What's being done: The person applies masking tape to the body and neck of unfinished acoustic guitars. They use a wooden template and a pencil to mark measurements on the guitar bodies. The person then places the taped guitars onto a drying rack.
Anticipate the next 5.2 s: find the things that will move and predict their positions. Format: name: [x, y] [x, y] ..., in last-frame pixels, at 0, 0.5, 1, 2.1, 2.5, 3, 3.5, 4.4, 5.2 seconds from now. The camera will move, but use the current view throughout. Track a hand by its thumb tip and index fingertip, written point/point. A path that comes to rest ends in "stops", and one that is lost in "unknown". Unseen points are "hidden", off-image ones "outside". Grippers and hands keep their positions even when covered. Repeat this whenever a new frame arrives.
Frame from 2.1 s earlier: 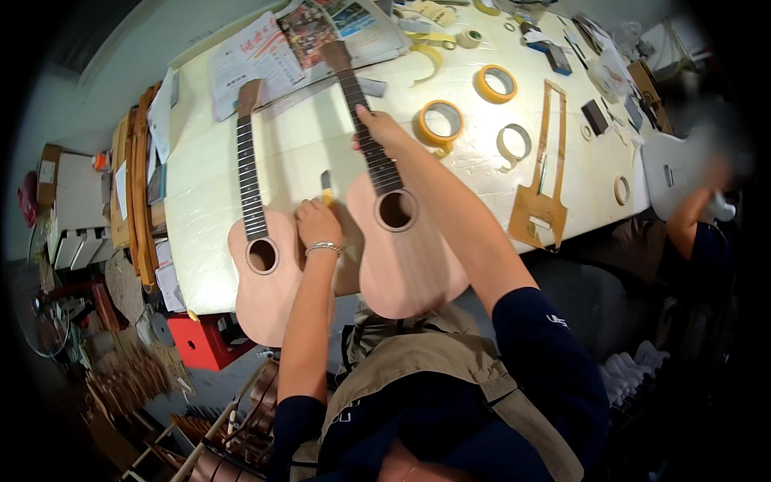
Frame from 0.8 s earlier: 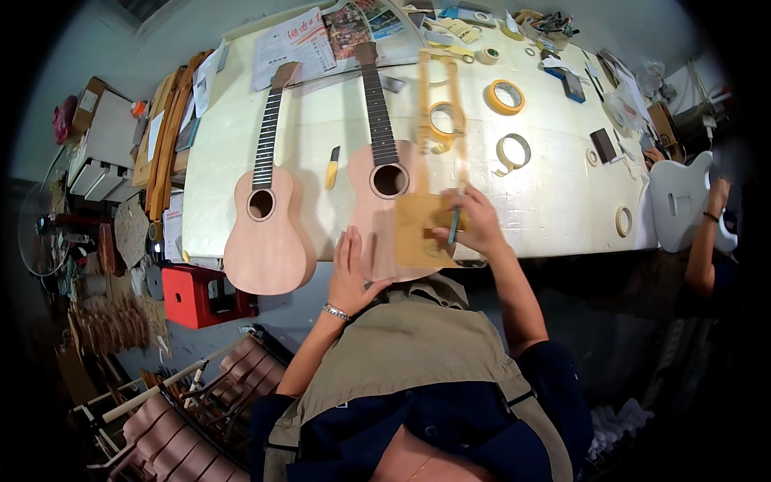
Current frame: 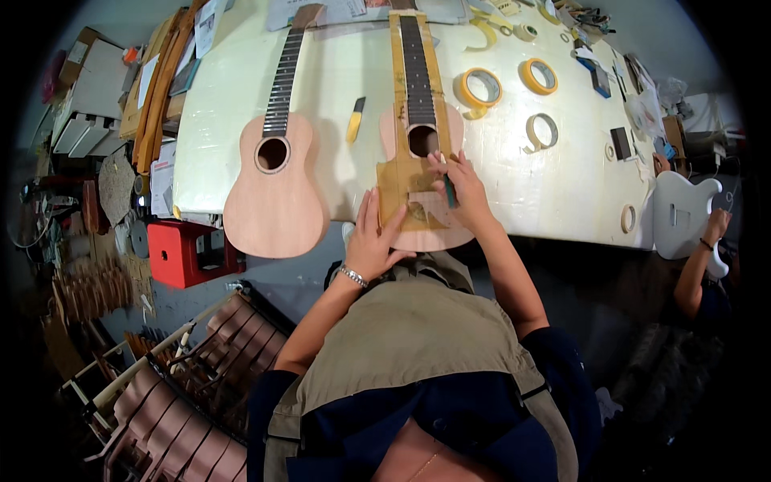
wooden template: [419, 151] [420, 157] [421, 164] [262, 153] [266, 176] [268, 176] [271, 166] [558, 177] [559, 177]
green pencil: [447, 184] [434, 209] [481, 186] [279, 188] [272, 213] [278, 201] [314, 191] [567, 185] [562, 169]
cream masking tape roll: [542, 130] [542, 130] [542, 130] [542, 130] [542, 130] [542, 130] [542, 130] [542, 130] [511, 166]
right hand: [435, 183]/[434, 163] [419, 206]/[422, 201] [470, 171]/[470, 166] [297, 188]/[296, 163] [288, 206]/[286, 200] [289, 205]/[296, 202] [319, 184]/[333, 190] [566, 184]/[563, 175] [496, 175]/[510, 145]

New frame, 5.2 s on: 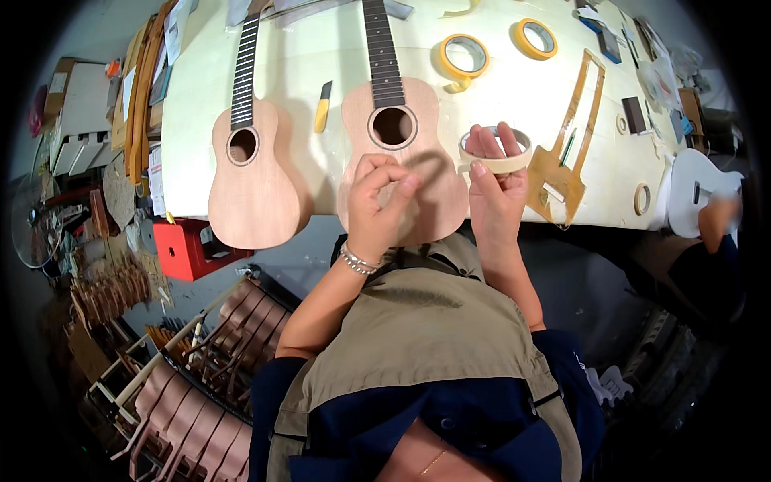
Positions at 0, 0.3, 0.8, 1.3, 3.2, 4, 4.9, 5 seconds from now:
cream masking tape roll: [495, 149] [463, 183] [486, 186] [483, 186] [281, 190] [301, 195] [309, 191] [307, 191]
yellow-handled blade: [323, 107] [323, 107] [323, 107] [323, 107] hidden hidden [213, 185] [248, 209]
left hand: [417, 183]/[411, 183] [420, 201]/[409, 202] [381, 197]/[373, 199] [381, 218]/[382, 193] [246, 195]/[239, 190] [248, 201]/[238, 201] [217, 182]/[216, 178] [246, 200]/[246, 199]
right hand: [474, 163]/[494, 125] [477, 211]/[475, 177] [459, 183]/[451, 157] [456, 186]/[444, 162] [260, 199]/[269, 175] [301, 190]/[279, 167] [305, 189]/[286, 171] [303, 189]/[284, 172]

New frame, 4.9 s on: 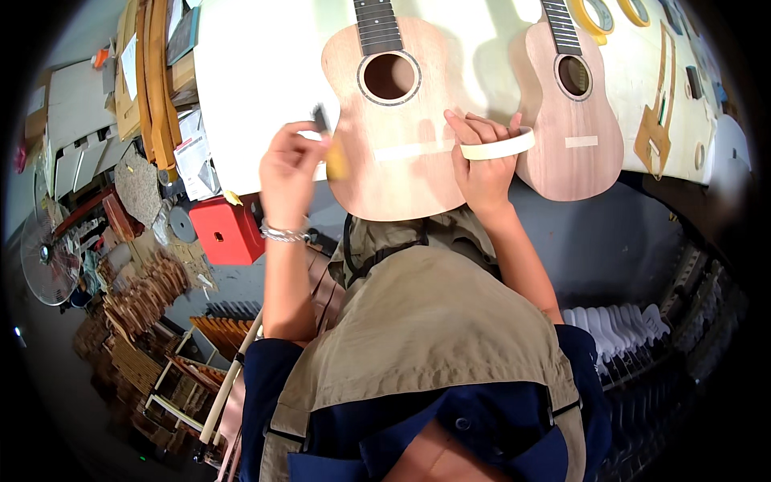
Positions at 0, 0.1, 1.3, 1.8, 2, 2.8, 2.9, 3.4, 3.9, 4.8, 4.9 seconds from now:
larger unfinished wooden guitar: [571, 66] [571, 66] [571, 66] outside outside stops
smaller unfinished wooden guitar: [385, 64] [385, 64] [365, 78] [256, 164] [300, 147] [310, 134] stops
cream masking tape roll: [498, 142] [496, 142] [640, 75] stops
yellow masking tape roll: [592, 13] [592, 13] [592, 13] [592, 13] [592, 13] [616, 104] [614, 116] [603, 136] [586, 140] [574, 139] [572, 143]
yellow-handled blade: [329, 142] [401, 169] [306, 50] stops
left hand: [326, 138]/[319, 133] [386, 157]/[379, 155] [373, 7]/outside [301, 164]/[315, 102] [361, 157]/[403, 125] [550, 128]/[528, 89] [545, 126]/[529, 102] [323, 134]/[318, 134] [318, 129]/[283, 123] [493, 144]/[488, 94] [425, 82]/[410, 53]
right hand: [465, 138]/[450, 115] [463, 138]/[448, 116] outside [578, 24]/[585, 0] [517, 26]/[523, 2] [576, 109]/[602, 75] [567, 121]/[592, 87] [590, 139]/[611, 108] [553, 131]/[601, 107] [537, 124]/[568, 105] [536, 124]/[564, 103]

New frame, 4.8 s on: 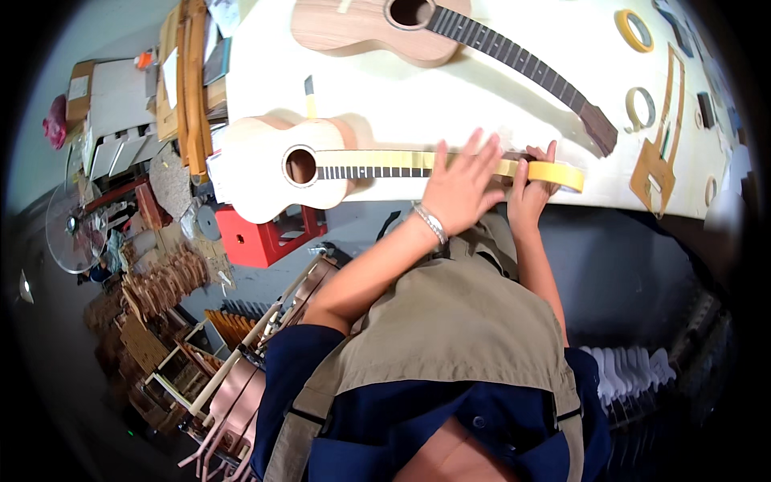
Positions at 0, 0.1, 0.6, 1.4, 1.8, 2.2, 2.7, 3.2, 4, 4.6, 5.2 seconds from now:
yellow masking tape roll: [555, 176] [552, 180] [551, 169] [548, 167] [547, 161] [521, 210] [528, 169] [562, 153] [563, 152] [557, 151] [554, 151]
yellow-handled blade: [310, 96] [310, 96] [310, 96] [301, 77] [479, 165] [479, 154] [461, 172] [437, 195] [437, 195] [437, 195] [483, 169]
left hand: [473, 180]/[468, 133] [414, 121]/[402, 95] [286, 91]/[284, 94] [301, 80]/[294, 77] [477, 167]/[465, 135] [476, 165]/[468, 138] [483, 178]/[472, 168] [322, 157]/[316, 151] [338, 178]/[311, 151] [488, 197]/[493, 159] [477, 164]/[467, 140]
right hand: [520, 161]/[553, 141] [519, 161]/[548, 140] [510, 153]/[532, 130] [510, 148]/[520, 130] [509, 144]/[518, 127] [481, 189]/[478, 180] [505, 174]/[521, 151] [535, 143]/[573, 110] [533, 145]/[584, 122] [520, 142]/[563, 117] [514, 142]/[548, 114]

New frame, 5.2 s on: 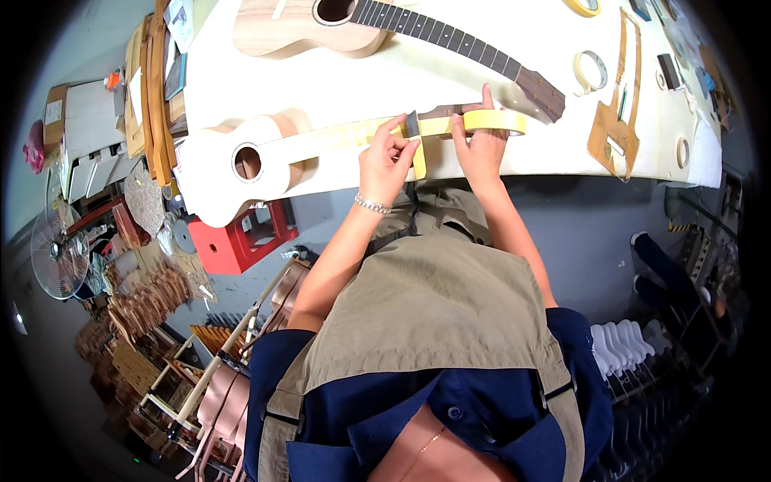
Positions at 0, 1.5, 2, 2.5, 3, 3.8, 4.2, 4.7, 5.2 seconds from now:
yellow masking tape roll: [495, 122] [595, 129] [590, 123] [577, 137] [574, 126] [564, 125] [568, 125] [593, 121] [575, 121]
yellow-handled blade: [416, 145] [390, 87] [390, 87] [390, 87] [392, 83] [491, 92] [458, 82] [441, 74] [441, 74]
left hand: [416, 143]/[405, 122] [353, 15]/[350, 15] [354, 18]/outside [404, 61]/[387, 9] [400, 85]/[400, 77] [501, 90]/[500, 64] [463, 90]/[474, 68] [390, 41]/[383, 41] [350, 29]/[346, 24]
right hand: [454, 119]/[486, 87] [567, 113]/[605, 109] [564, 111]/[605, 115] [556, 106]/[601, 113] [554, 103]/[572, 101] [538, 101]/[543, 89] [544, 100]/[579, 93] [613, 147]/[614, 121] [548, 102]/[598, 104]

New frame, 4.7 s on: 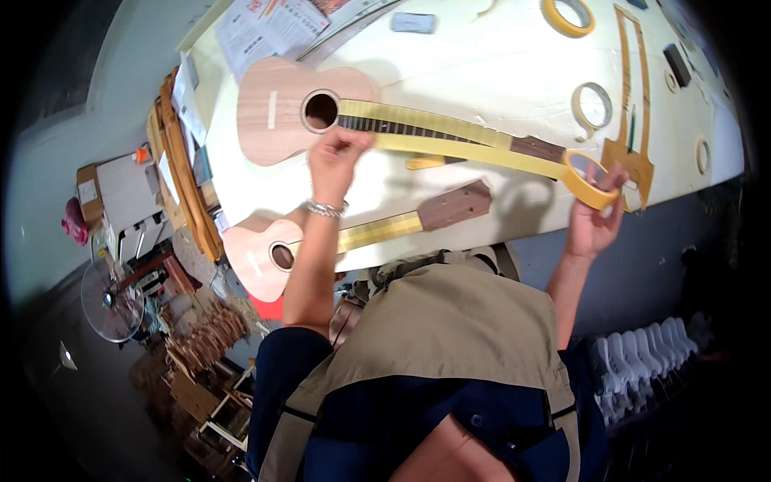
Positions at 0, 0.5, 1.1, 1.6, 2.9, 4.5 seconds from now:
larger unfinished wooden guitar: [331, 112] [331, 112] [331, 112] [331, 112] [331, 112] [306, 260]
smaller unfinished wooden guitar: [290, 253] [290, 253] [290, 253] [290, 253] [290, 253] [251, 252]
yellow masking tape roll: [590, 180] [574, 178] [570, 176] [566, 172] [493, 183] [276, 395]
yellow-handled blade: [431, 161] [431, 161] [431, 161] [431, 161] [498, 137] hidden
left hand: [377, 140]/[371, 141] [342, 120]/[337, 115] [374, 155]/[340, 109] [500, 197]/[510, 156] [485, 161]/[486, 138] [162, 252]/[149, 204]
right hand: [614, 203]/[616, 169] [546, 160]/[600, 147] [542, 154]/[597, 148] [535, 148]/[578, 138] [472, 186]/[473, 163] [142, 344]/[132, 322]

